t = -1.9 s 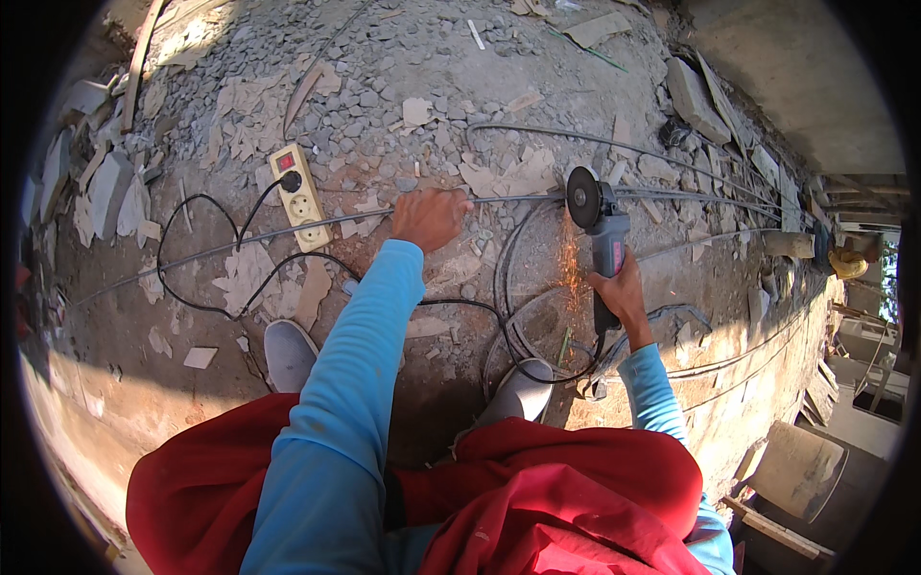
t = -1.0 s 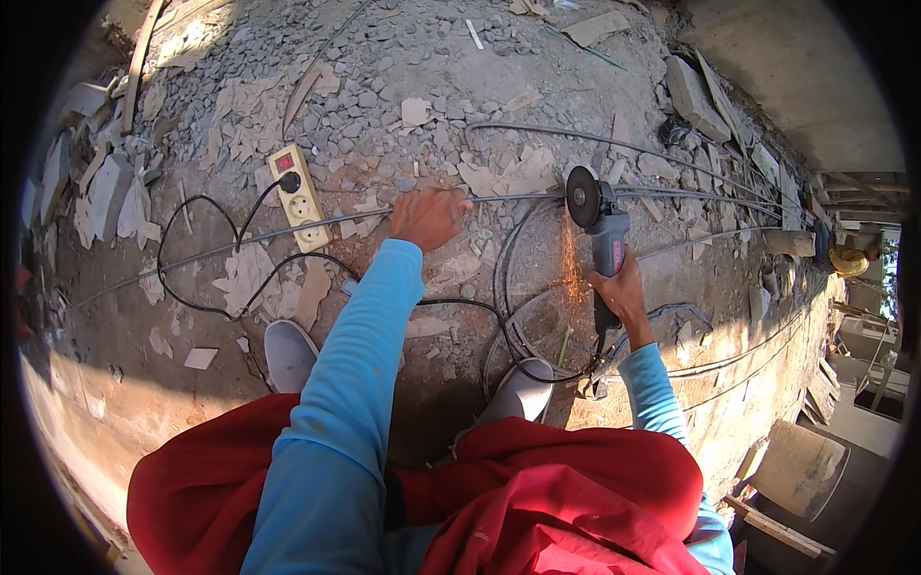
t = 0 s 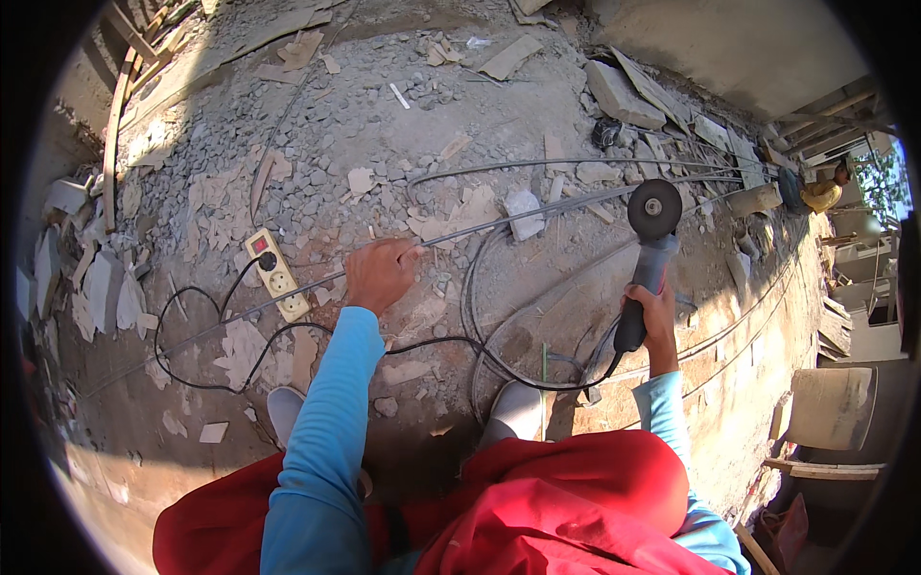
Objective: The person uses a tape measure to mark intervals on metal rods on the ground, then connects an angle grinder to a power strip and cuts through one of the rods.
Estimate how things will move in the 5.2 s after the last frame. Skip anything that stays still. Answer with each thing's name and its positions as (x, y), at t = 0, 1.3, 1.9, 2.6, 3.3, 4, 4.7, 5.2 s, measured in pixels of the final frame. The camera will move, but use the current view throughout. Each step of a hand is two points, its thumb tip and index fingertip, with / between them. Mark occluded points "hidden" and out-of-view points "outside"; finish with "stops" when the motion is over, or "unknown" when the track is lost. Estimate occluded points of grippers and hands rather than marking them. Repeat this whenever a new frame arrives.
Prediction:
grey angle grinder: (649, 262) (674, 284) (690, 284) (678, 280) (674, 281) (620, 271) (624, 291) (624, 294)
thin steel rod: (281, 298) (271, 196) (259, 207) (218, 219) (247, 193) stops
left hand: (417, 249)/(413, 248) (419, 176)/(405, 179) (394, 164)/(384, 176) (352, 129)/(339, 135) (371, 198)/(381, 174) (556, 337)/(552, 323) (517, 316)/(505, 309) (529, 325)/(520, 317)
right hand: (631, 288)/(637, 279) (659, 301)/(655, 288) (678, 300)/(670, 277) (666, 295)/(658, 273) (665, 288)/(657, 272) (612, 281)/(599, 261) (620, 287)/(613, 283) (616, 295)/(607, 297)

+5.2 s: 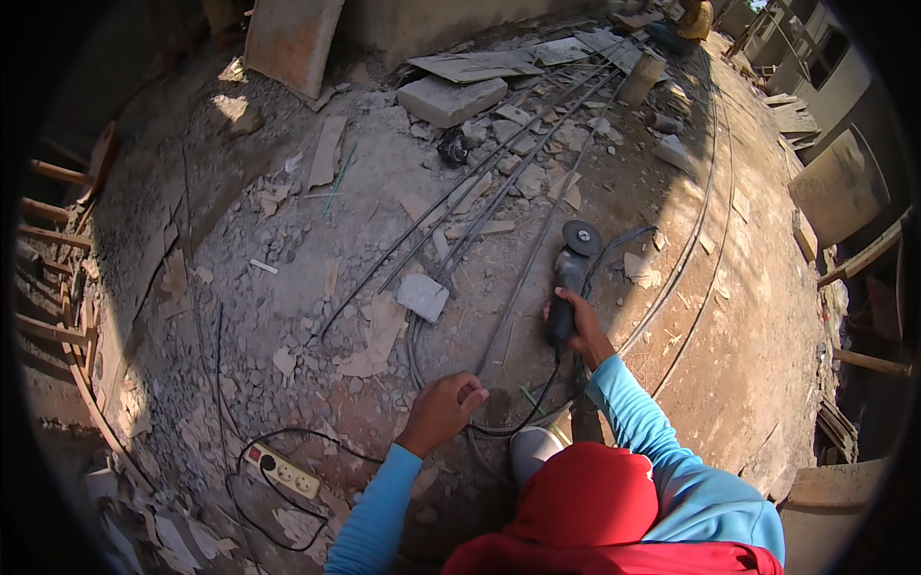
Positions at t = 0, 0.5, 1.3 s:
left hand: (484, 393)/(474, 389) (485, 385)/(478, 383) (485, 345)/(483, 322)
right hand: (561, 291)/(556, 295) (563, 314)/(589, 304) (476, 139)/(477, 140)

